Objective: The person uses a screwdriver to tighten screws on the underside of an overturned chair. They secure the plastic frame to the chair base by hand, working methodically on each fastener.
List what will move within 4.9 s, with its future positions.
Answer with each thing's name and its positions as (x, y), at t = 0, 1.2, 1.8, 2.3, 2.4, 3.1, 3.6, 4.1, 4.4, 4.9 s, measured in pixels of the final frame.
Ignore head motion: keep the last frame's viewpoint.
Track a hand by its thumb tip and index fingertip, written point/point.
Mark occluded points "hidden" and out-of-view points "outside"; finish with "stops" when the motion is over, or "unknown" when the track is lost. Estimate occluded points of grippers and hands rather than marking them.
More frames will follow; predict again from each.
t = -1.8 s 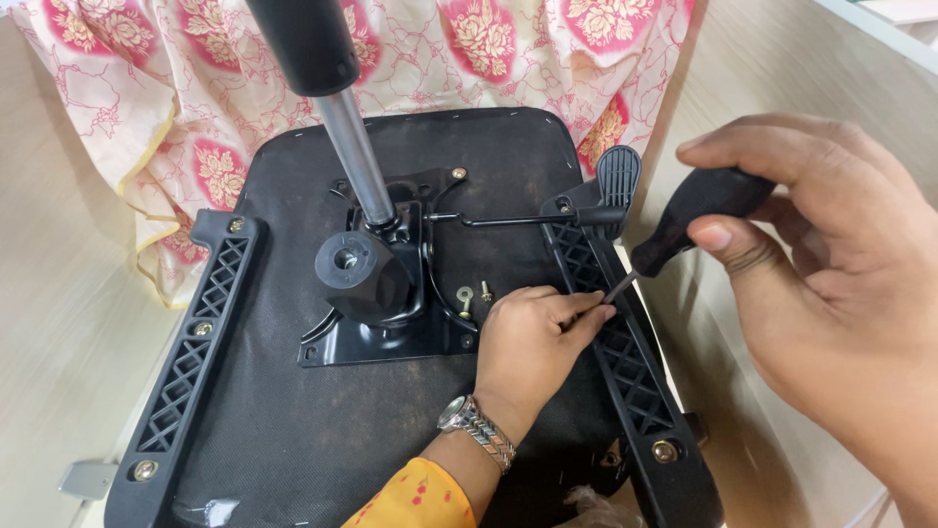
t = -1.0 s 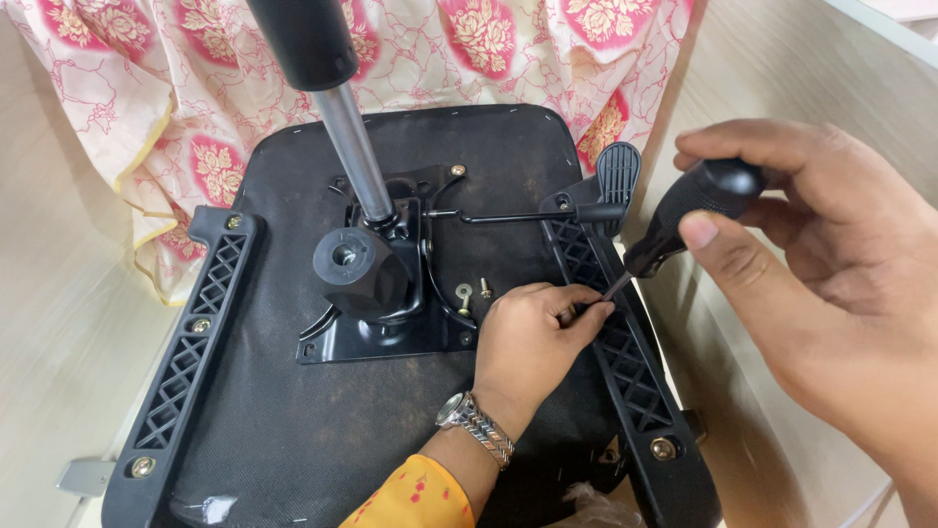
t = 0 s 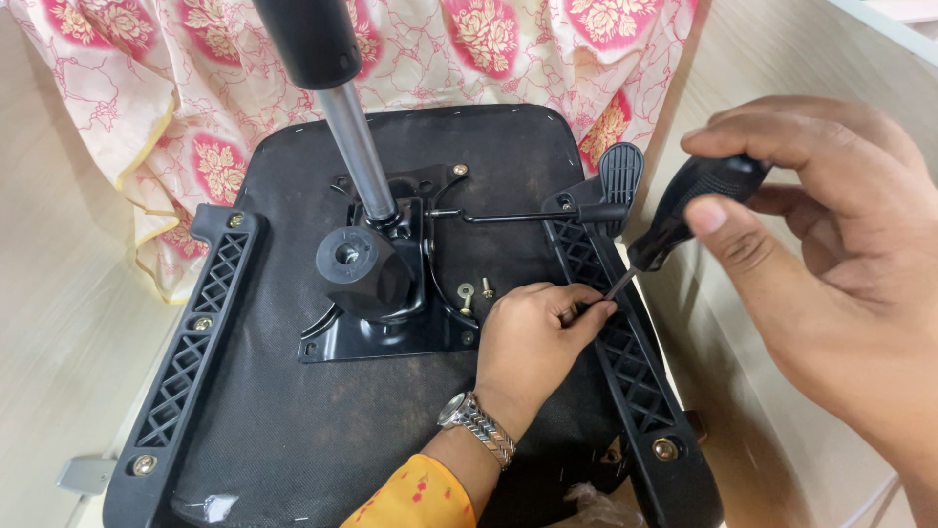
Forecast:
black-handled screwdriver: (682, 210) (675, 231) (690, 218) (674, 215) (686, 206) (683, 215) (689, 209) stops
right hand: (696, 212)/(704, 151) (690, 234)/(693, 184) (709, 213)/(728, 140) (704, 214)/(693, 135) (724, 200)/(717, 129) (718, 209)/(705, 169) (691, 231)/(694, 162) (708, 215)/(708, 132) (700, 208)/(730, 120) (714, 208)/(708, 150)

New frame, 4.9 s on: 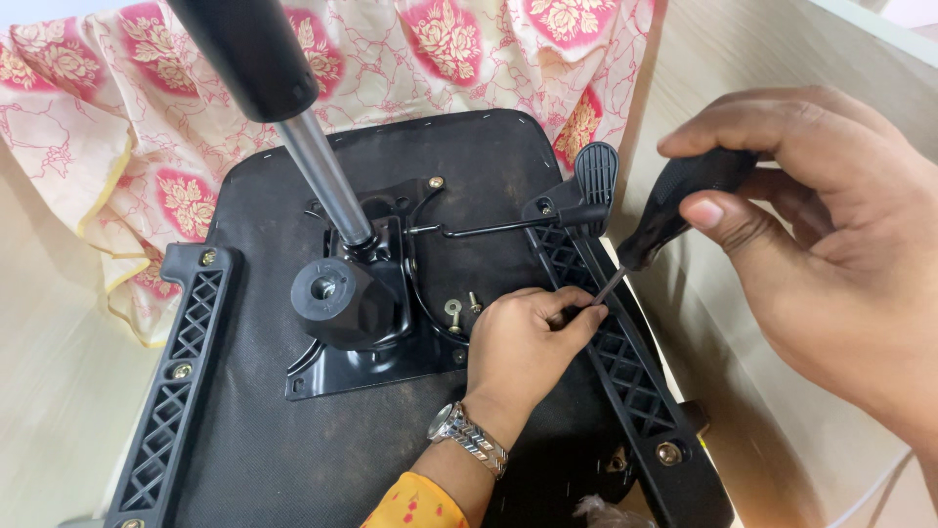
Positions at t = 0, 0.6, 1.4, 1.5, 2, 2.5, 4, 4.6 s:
right hand: (692, 206)/(681, 150) (683, 200)/(693, 132) (683, 194)/(697, 126) (684, 196)/(700, 114) (676, 199)/(711, 127) (701, 204)/(702, 133) (668, 212)/(728, 130) (667, 209)/(713, 123)

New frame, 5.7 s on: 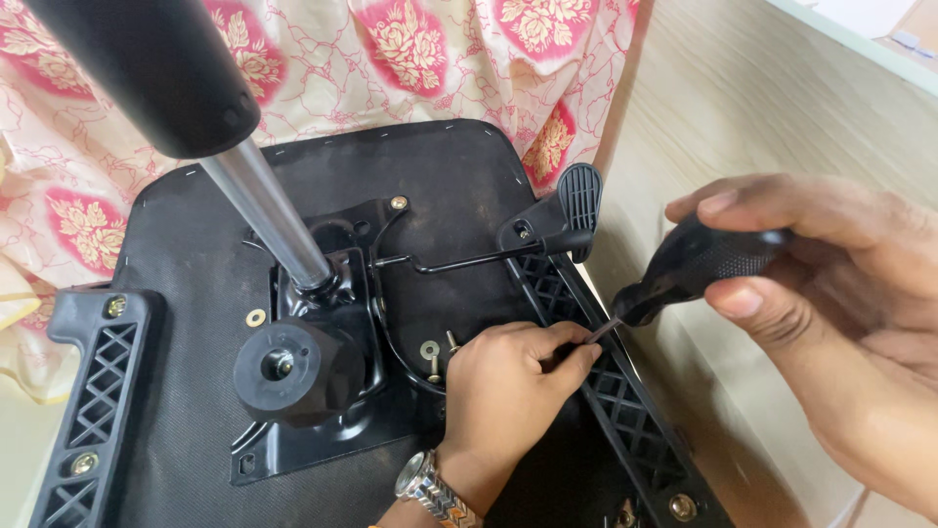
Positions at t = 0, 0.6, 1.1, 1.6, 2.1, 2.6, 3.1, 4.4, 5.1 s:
black-handled screwdriver: (680, 273) (696, 254) (698, 250) (670, 250) (673, 251) (668, 251) (682, 240) (675, 263) (654, 297)
right hand: (714, 286)/(728, 208) (715, 247)/(764, 176) (699, 257)/(752, 159) (700, 264)/(705, 183) (694, 260)/(719, 171) (702, 259)/(706, 187) (700, 240)/(741, 154) (703, 275)/(689, 208) (691, 314)/(647, 229)

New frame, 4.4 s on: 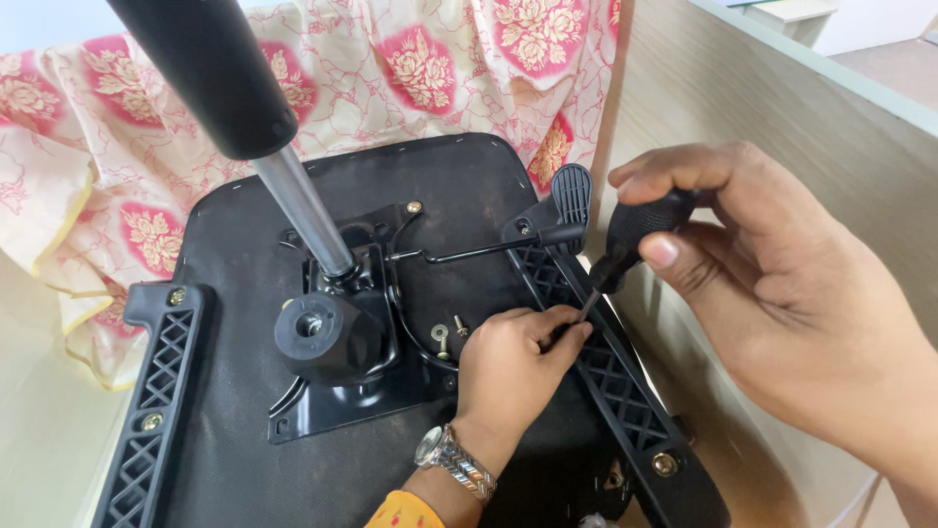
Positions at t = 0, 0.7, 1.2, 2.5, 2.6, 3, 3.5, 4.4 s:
black-handled screwdriver: (627, 241) (608, 267) (626, 268) (625, 254) (628, 255) (629, 265) (628, 256) (629, 264)
right hand: (651, 250)/(635, 195) (639, 280)/(598, 211) (651, 252)/(635, 203) (634, 257)/(628, 176) (642, 257)/(632, 187) (618, 265)/(617, 198) (637, 261)/(635, 177) (628, 266)/(643, 201)

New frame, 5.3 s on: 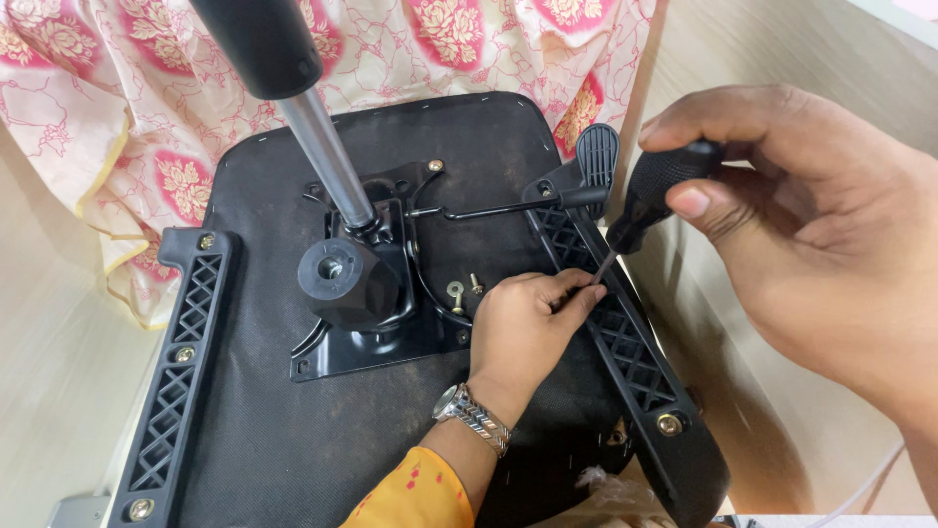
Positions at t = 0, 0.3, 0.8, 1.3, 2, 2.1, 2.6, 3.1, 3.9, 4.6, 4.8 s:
black-handled screwdriver: (649, 198) (656, 194) (656, 191) (648, 201) (671, 182) (669, 181) (666, 183) (658, 190) (661, 184) (671, 189) (663, 194)
right hand: (675, 189)/(664, 139) (661, 186)/(671, 125) (693, 182)/(675, 123) (710, 204)/(662, 186) (665, 189)/(706, 96) (670, 189)/(689, 102) (656, 189)/(676, 102) (681, 179)/(681, 111) (670, 193)/(690, 100) (669, 185)/(685, 118) (677, 189)/(683, 132)

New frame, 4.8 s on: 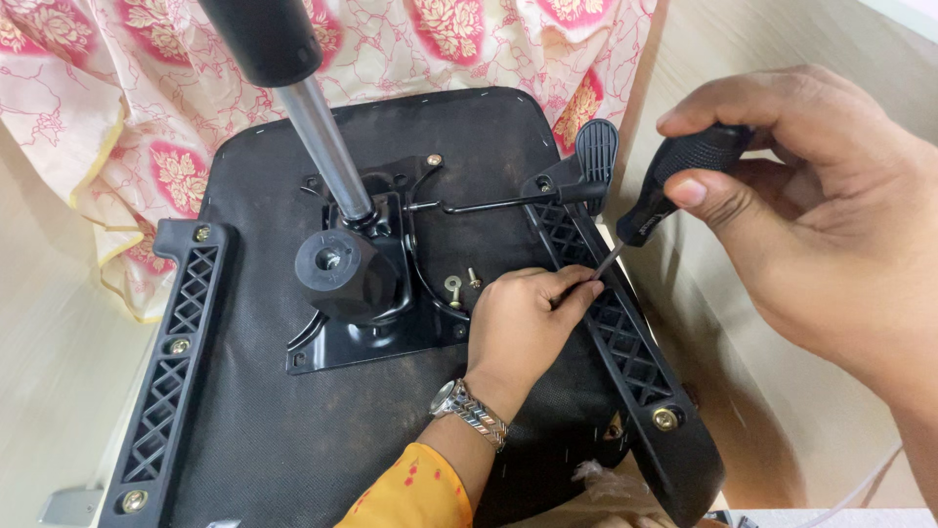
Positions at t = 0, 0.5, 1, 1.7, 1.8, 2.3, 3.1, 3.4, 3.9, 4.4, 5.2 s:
black-handled screwdriver: (664, 186) (675, 169) (654, 190) (768, 200) (774, 221) (824, 243) (788, 261) (788, 272) (800, 269) (780, 296) (733, 291)
left hand: (599, 287)/(592, 275) (600, 286)/(593, 275) (600, 286)/(597, 269) (616, 318)/(603, 293) (643, 356)/(610, 297) (693, 412)/(609, 295) (669, 417)/(607, 292) (663, 421)/(630, 299) (666, 420)/(671, 387) (663, 413)/(660, 396) (665, 408)/(663, 383)
right hand: (678, 181)/(684, 124) (690, 171)/(716, 77) (670, 187)/(675, 121) (760, 183)/(813, 86) (779, 205)/(826, 104) (833, 203)/(878, 131) (813, 222)/(842, 140) (815, 235)/(828, 153) (833, 225)/(847, 154) (819, 285)/(825, 188) (776, 273)/(746, 245)

